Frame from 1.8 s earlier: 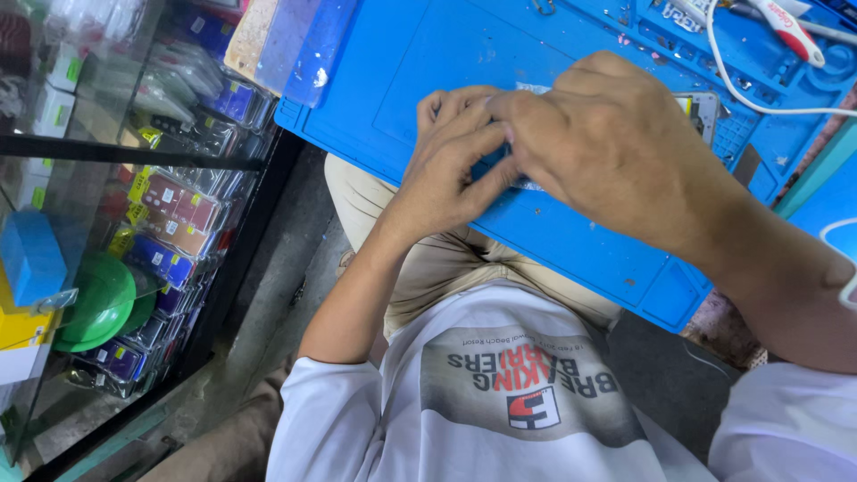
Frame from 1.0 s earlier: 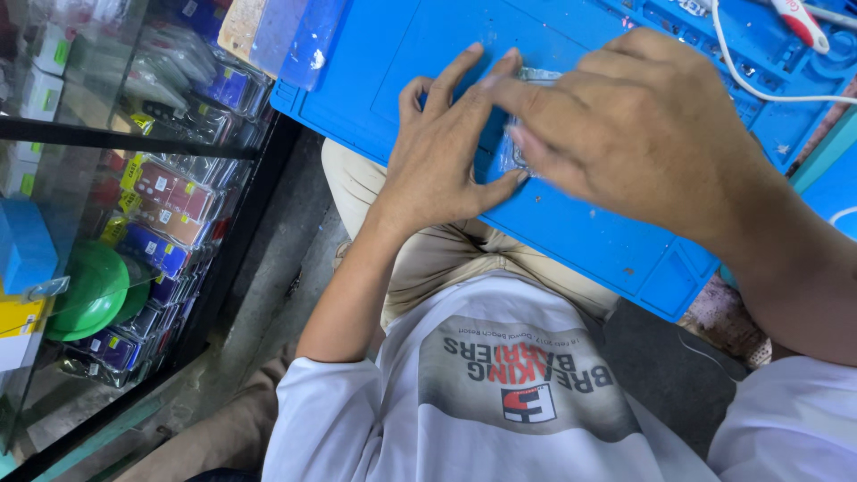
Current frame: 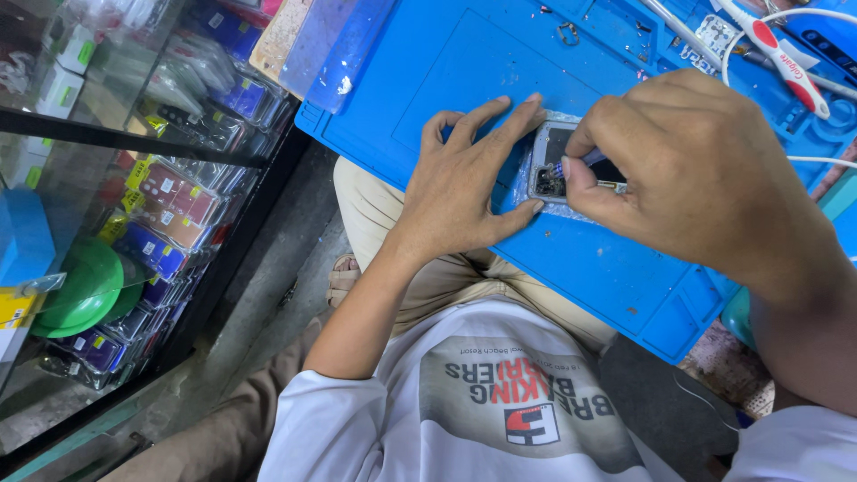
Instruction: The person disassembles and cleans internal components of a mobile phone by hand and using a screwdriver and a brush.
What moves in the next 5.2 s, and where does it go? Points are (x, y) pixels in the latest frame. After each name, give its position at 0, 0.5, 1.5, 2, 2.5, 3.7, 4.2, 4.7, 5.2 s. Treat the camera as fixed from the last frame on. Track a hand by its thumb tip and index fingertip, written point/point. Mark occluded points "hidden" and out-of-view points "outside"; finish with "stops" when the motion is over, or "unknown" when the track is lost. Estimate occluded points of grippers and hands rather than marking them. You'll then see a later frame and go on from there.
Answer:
purple precision screwdriver: (558, 170) hidden hidden hidden hidden hidden (542, 190) (544, 194) (601, 194)
left hand: (534, 209)/(534, 95) (531, 203)/(542, 105) (543, 207)/(550, 178) (554, 216)/(547, 179) (533, 208)/(535, 165) (530, 217)/(543, 121) stops
right hand: (569, 171)/(592, 153) (543, 209)/(551, 179) (545, 194)/(550, 171) (549, 205)/(532, 154) (532, 196)/(518, 148) (544, 202)/(562, 181) (547, 200)/(561, 184) (552, 216)/(553, 185) (615, 201)/(647, 192)

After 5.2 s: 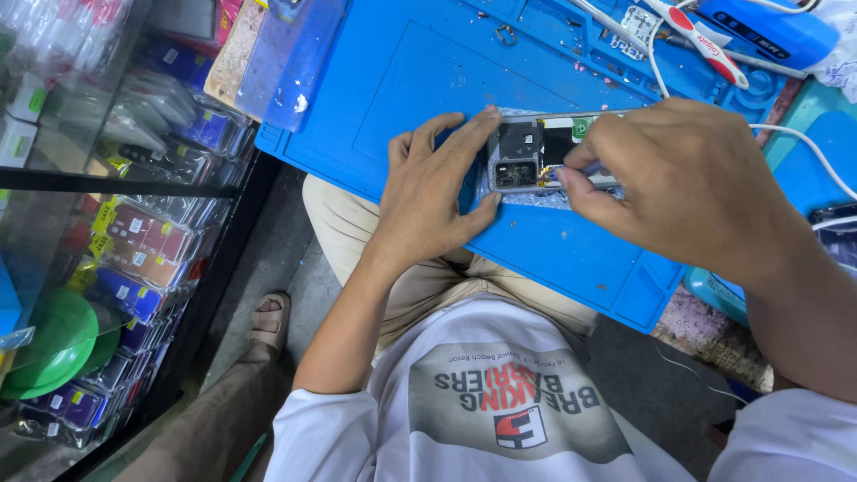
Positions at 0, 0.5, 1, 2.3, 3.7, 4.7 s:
purple precision screwdriver: (556, 175) (559, 183) (563, 190) (586, 198) (563, 205) (557, 194)
right hand: (570, 181)/(598, 169) (565, 188)/(606, 181) (569, 205)/(582, 192) (586, 203)/(588, 183) (561, 230)/(584, 223) (544, 205)/(537, 168)

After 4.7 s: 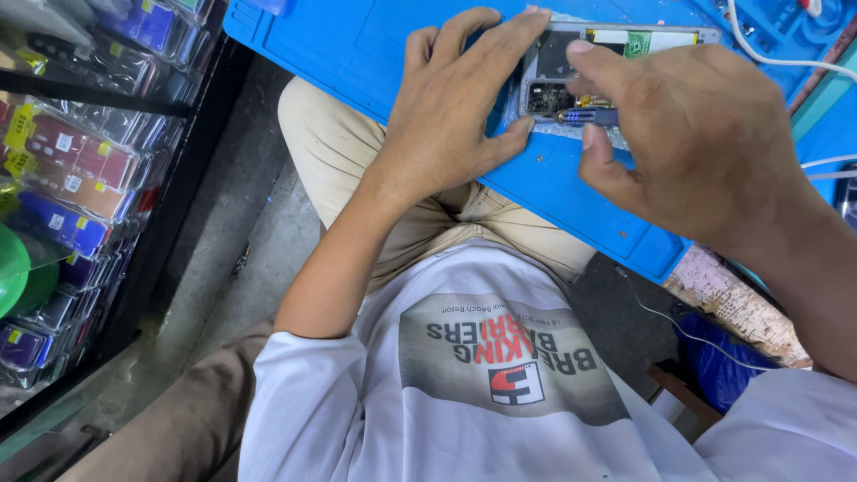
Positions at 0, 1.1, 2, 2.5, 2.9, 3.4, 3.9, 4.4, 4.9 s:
opened gray smartphone: (609, 48) (609, 48) (556, 96) (516, 50) (524, 5) (510, 23) (626, 42) (604, 69) (602, 79)
purple precision screwdriver: (596, 116) (562, 111) outside outside stops
left hand: (523, 129)/(541, 14) (530, 124)/(522, 16) (480, 141)/(476, 40) (428, 104)/(420, 32) (387, 17)/outside outside outside outside outside
right hand: (584, 124)/(585, 73) (574, 119)/(563, 72) outside (560, 54)/(549, 21) (540, 44)/outside (549, 59)/(555, 32) (673, 92)/(677, 65) (641, 132)/(625, 95) (649, 141)/(627, 100)

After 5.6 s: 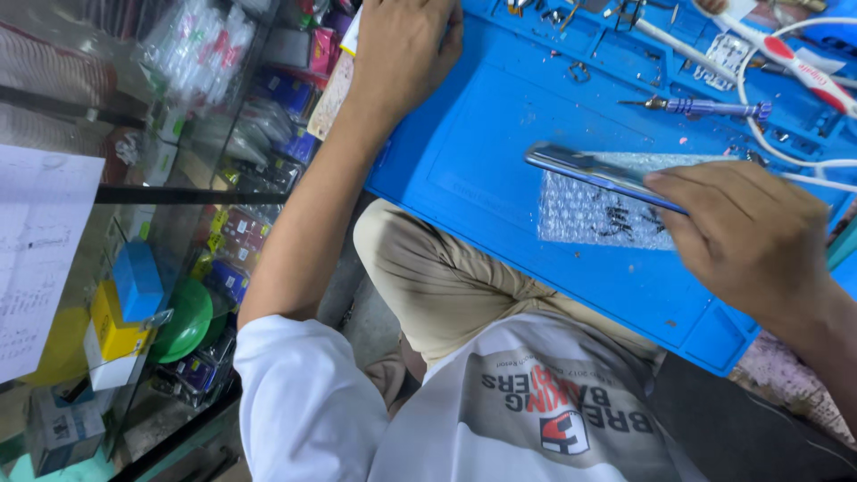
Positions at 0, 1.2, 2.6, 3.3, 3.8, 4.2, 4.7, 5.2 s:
opened gray smartphone: (623, 179) (620, 162) (642, 179) stops
gold curved tweezers: hidden hidden hidden outside (737, 86) (616, 212) stops
left hand: (450, 32)/(449, 21) (506, 187)/(503, 151) (578, 230)/(585, 143) (577, 230)/(583, 135) (570, 224)/(577, 134) (573, 221)/(577, 148) stops
right hand: (663, 204)/(659, 184) (674, 194)/(657, 180) outside outside (707, 84)/(726, 75) (638, 225)/(649, 223) (636, 218)/(654, 223) (635, 225)/(664, 237)

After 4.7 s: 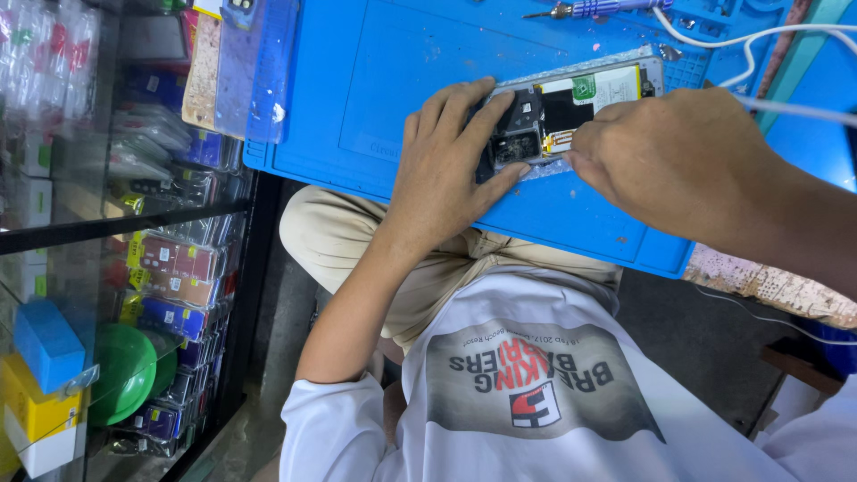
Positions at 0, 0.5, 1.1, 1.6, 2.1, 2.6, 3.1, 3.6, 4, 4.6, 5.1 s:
gold curved tweezers: (556, 158) (555, 161) (549, 156) (550, 167) (552, 165) (553, 163) (549, 164) (622, 90) (548, 3) outside outside
black camera lens cover: (516, 147) (516, 147) (516, 147) (516, 147) (516, 147) (516, 147) (526, 153) (393, 35) outside (299, 16) (299, 16)
left hand: (521, 174)/(505, 93) (520, 175)/(505, 94) (522, 171)/(509, 97) (524, 167)/(515, 102) (519, 170)/(517, 106) (521, 167)/(515, 106) (519, 156)/(522, 102) (382, 29)/(375, 20) outside (484, 179)/(463, 98) (496, 188)/(469, 83)
right hand: (581, 158)/(602, 159) (581, 166)/(614, 171) (566, 164)/(595, 170) (559, 188)/(566, 172) (568, 184)/(585, 181) (561, 181)/(580, 181) (559, 186)/(569, 172) (626, 105)/(638, 89) (555, 18)/outside (563, 109)/(564, 86) (605, 66)/(616, 54)

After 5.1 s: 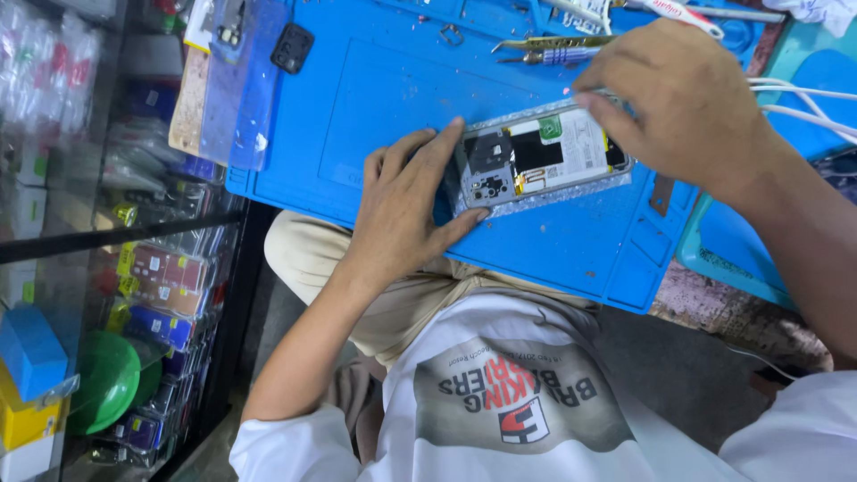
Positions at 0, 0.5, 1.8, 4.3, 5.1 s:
left hand: (481, 217)/(455, 118) (478, 218)/(433, 107) (478, 216)/(422, 96) (481, 214)/(396, 94) (480, 212)/(396, 101)
right hand: (583, 106)/(593, 95) (526, 171)/(518, 155) (515, 175)/(515, 155) (451, 105)/(460, 84) (471, 152)/(468, 132)

